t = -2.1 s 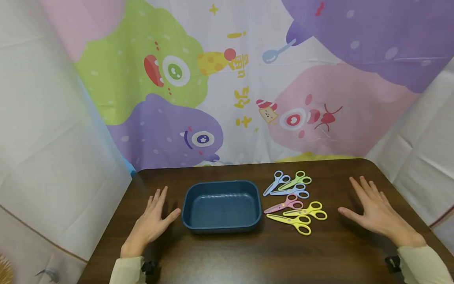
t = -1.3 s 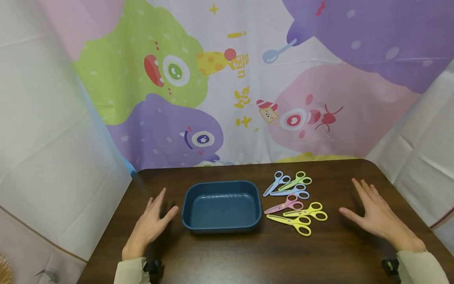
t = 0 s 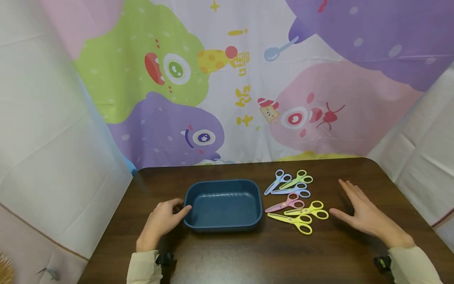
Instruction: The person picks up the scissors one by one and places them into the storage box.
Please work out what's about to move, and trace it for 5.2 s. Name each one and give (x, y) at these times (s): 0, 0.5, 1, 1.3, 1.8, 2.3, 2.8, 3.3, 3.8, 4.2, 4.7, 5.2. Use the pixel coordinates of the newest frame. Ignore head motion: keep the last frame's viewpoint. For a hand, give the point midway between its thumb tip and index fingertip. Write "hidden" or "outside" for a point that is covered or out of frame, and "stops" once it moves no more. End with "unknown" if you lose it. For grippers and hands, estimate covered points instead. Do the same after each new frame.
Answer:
yellow scissors: (308, 211) (308, 211) (308, 211) (308, 211) (308, 211) (308, 211) (308, 210) (307, 210) (309, 209) (311, 202) (305, 194) (294, 190)
right hand: (328, 191) (321, 194) (317, 197) (315, 199) (310, 201) (311, 203) (310, 205) (309, 207) (311, 205) (313, 200) (309, 193) (297, 188)

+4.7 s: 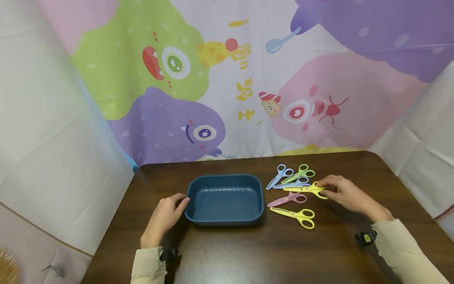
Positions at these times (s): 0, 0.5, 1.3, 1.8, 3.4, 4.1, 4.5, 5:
yellow scissors: (308, 189) (296, 186) (281, 185) (271, 184) (236, 181) (227, 178) (223, 180) (219, 182)
right hand: (311, 188) (299, 183) (286, 183) (276, 183) (242, 177) (232, 175) (229, 176) (225, 178)

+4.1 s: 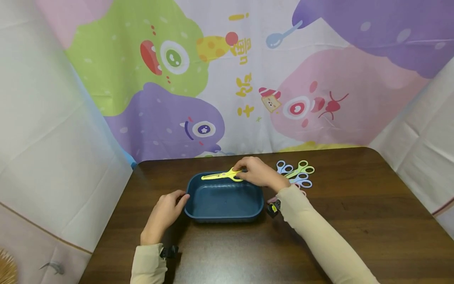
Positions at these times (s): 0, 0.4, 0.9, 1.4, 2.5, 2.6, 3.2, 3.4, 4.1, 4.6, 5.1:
yellow scissors: (226, 175) (223, 177) (218, 179) (215, 182) (210, 191) (210, 192) (210, 198) stops
right hand: (232, 171) (228, 173) (224, 175) (221, 178) (215, 183) (215, 184) (213, 189) (213, 189) (214, 190) stops

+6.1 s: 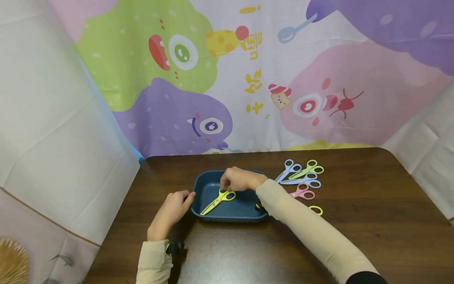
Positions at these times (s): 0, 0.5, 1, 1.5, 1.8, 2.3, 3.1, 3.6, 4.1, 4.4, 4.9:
right hand: (223, 188) (223, 186) (225, 183) (228, 182) (230, 180) (238, 174) (261, 168) (274, 169) (280, 168) (283, 164) (289, 157)

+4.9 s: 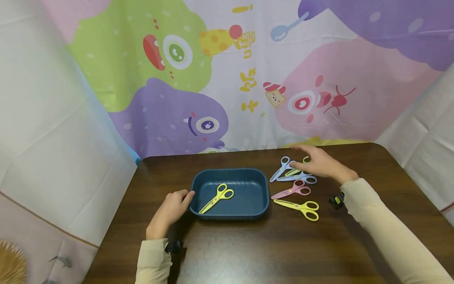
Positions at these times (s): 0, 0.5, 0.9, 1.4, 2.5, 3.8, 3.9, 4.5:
light green scissors: (299, 169) (299, 169) (299, 169) (299, 169) (301, 165) (304, 162) (303, 161) (295, 156)
right hand: (285, 155) (293, 152) (298, 152) (301, 156) (302, 162) (308, 158) (307, 157) (300, 153)

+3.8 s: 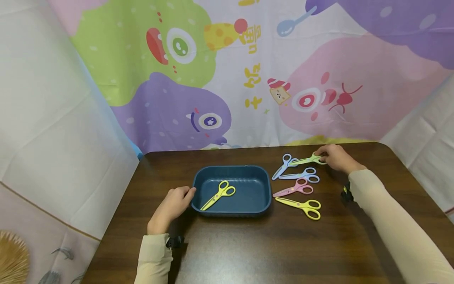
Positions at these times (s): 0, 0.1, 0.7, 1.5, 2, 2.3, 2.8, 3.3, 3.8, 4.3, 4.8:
light green scissors: (310, 160) (309, 159) (301, 154) (290, 152) (284, 150) (278, 148) (271, 148) (263, 154) (255, 158) (247, 161) (241, 166)
right hand: (311, 157) (310, 155) (303, 151) (294, 148) (288, 145) (283, 145) (275, 145) (267, 150) (259, 153) (252, 156) (245, 160)

